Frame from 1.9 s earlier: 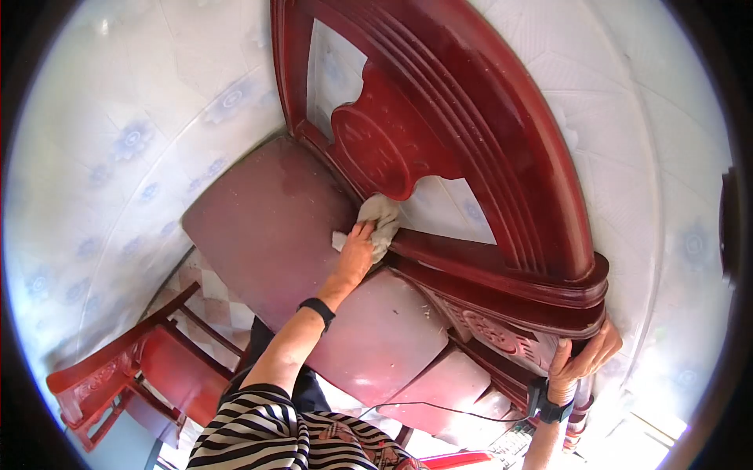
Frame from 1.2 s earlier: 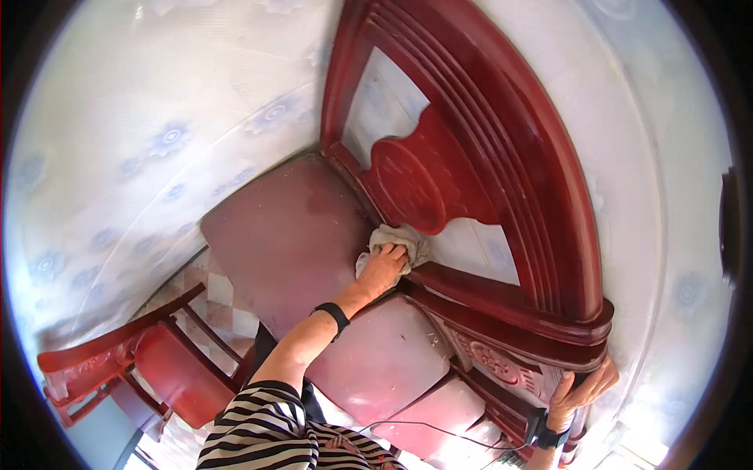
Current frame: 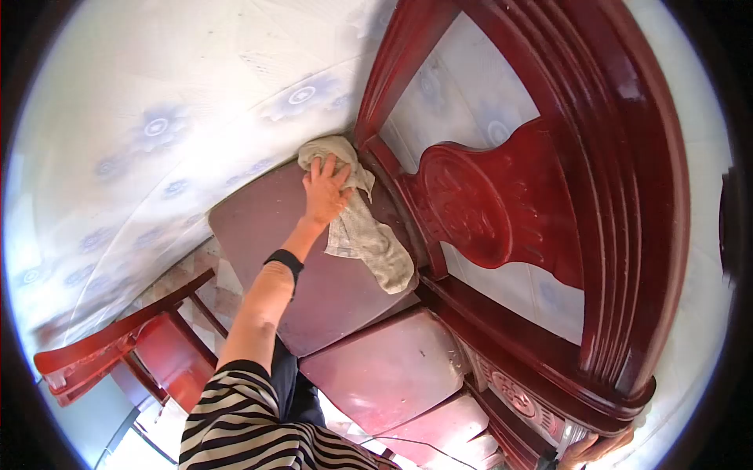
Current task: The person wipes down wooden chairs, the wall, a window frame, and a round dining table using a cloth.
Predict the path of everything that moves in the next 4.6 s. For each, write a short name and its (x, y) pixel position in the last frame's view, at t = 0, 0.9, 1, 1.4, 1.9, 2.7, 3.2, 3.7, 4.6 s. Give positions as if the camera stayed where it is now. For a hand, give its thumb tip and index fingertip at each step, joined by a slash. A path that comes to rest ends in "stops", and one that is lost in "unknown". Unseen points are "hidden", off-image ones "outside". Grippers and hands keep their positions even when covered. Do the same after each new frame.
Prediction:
grey cloth with blue pattern: (356, 217) (386, 235) (381, 229) (370, 214) (381, 221) (360, 224) (338, 318) (367, 299) (313, 228)
left hand: (346, 183)/(346, 161) (410, 264)/(413, 259) (399, 243)/(403, 235) (390, 186)/(386, 173) (415, 262)/(418, 252) (369, 246)/(379, 235) (363, 309)/(366, 301) (384, 321)/(396, 309) (314, 195)/(323, 169)

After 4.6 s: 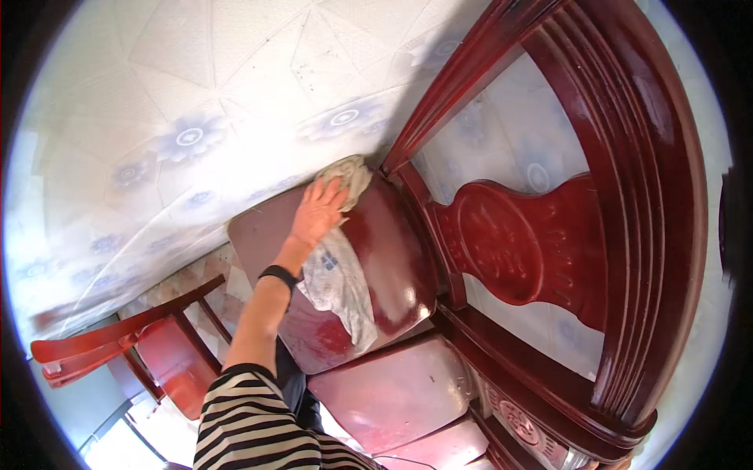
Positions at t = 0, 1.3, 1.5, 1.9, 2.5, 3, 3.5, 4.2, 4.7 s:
grey cloth with blue pattern: (338, 249) (326, 232) (296, 250) (181, 306) (239, 265) (303, 282) (341, 292) (359, 287) (277, 268)
left hand: (340, 216)/(352, 191) (328, 220)/(331, 193) (282, 240)/(285, 212) (169, 299)/(185, 296) (262, 255)/(284, 234) (341, 319)/(339, 306) (362, 284)/(380, 273) (376, 288)/(383, 278) (272, 274)/(257, 255)
right hand: (596, 460)/(634, 447) (596, 459)/(635, 449) (596, 459)/(635, 449) (605, 446)/(635, 436) (610, 444)/(637, 437) (612, 451)/(636, 442) (608, 454)/(635, 445) (600, 458)/(635, 445) (593, 459)/(630, 445)

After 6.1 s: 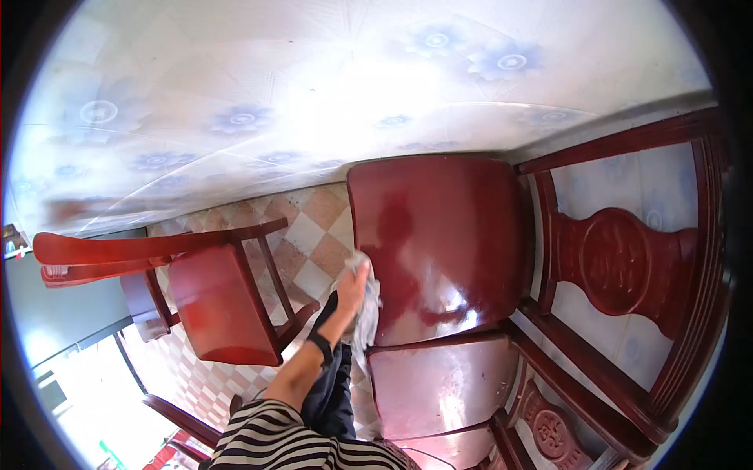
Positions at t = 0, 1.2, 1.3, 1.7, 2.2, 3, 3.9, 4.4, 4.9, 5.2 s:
grey cloth with blue pattern: (366, 305) (361, 340) (372, 321) (392, 220) (445, 324) (455, 308) (467, 189) (399, 228) (401, 369) (414, 422)
left hand: (366, 260)/(362, 272) (365, 328)/(364, 321) (374, 296)/(375, 287) (413, 240)/(401, 215) (427, 343)/(433, 335) (436, 317)/(445, 310) (471, 173)/(490, 161) (363, 243)/(381, 231) (380, 377)/(397, 366) (397, 429)/(415, 409)

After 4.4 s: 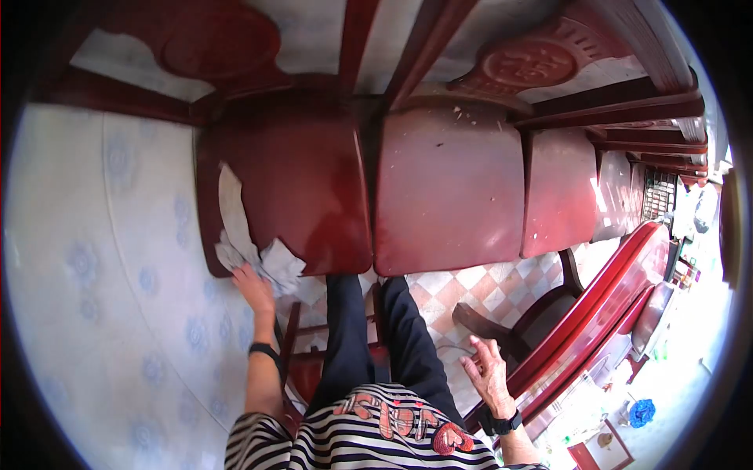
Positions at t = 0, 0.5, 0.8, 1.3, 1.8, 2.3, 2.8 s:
grey cloth with blue pattern: (252, 244) (392, 255) (397, 293) outside hidden (455, 147) hidden
left hand: (264, 275)/(251, 263) (394, 279)/(386, 259) (379, 325)/(370, 294) outside unknown
right hand: (462, 359)/(472, 337) (468, 385)/(471, 373) (478, 418)/(468, 417) (462, 443)/(454, 438) (455, 459)/(450, 453) outside/(454, 469) (509, 449)/(503, 448)

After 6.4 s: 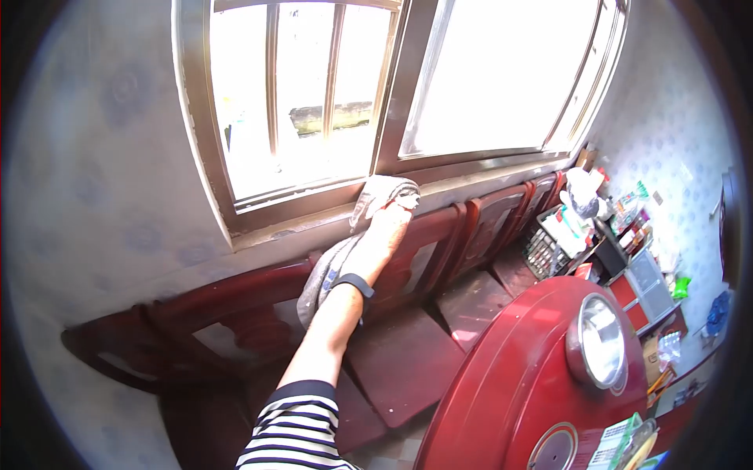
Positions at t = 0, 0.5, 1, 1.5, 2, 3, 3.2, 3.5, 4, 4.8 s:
grey cloth with blue pattern: hidden hidden (283, 261) (334, 344) (324, 378) (331, 392) (328, 389) (323, 385) (296, 391) (298, 392)

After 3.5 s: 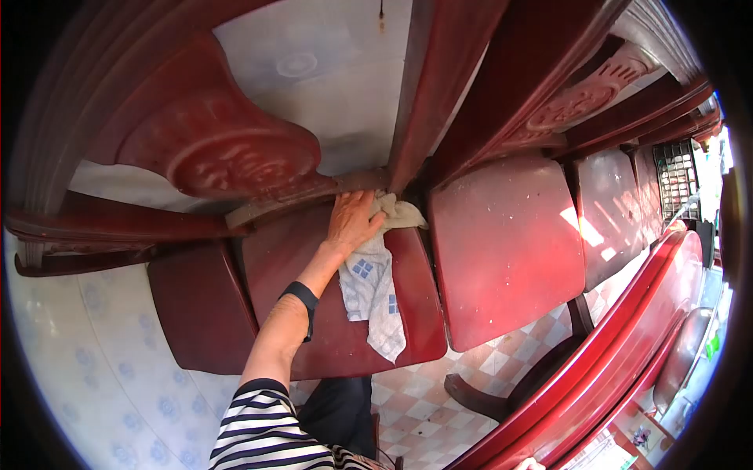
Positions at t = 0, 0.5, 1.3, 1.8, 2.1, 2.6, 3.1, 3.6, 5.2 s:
grey cloth with blue pattern: (374, 268) (324, 264) (318, 298) (286, 246) (324, 268) (374, 223) (345, 251) (365, 230) (278, 200)
left hand: (378, 212)/(370, 185) (286, 227)/(275, 207) (276, 266)/(266, 245) (254, 241)/(247, 219) (307, 263)/(300, 242) (365, 193)/(370, 168) (324, 267)/(320, 260) (380, 201)/(382, 173) (284, 233)/(292, 222)

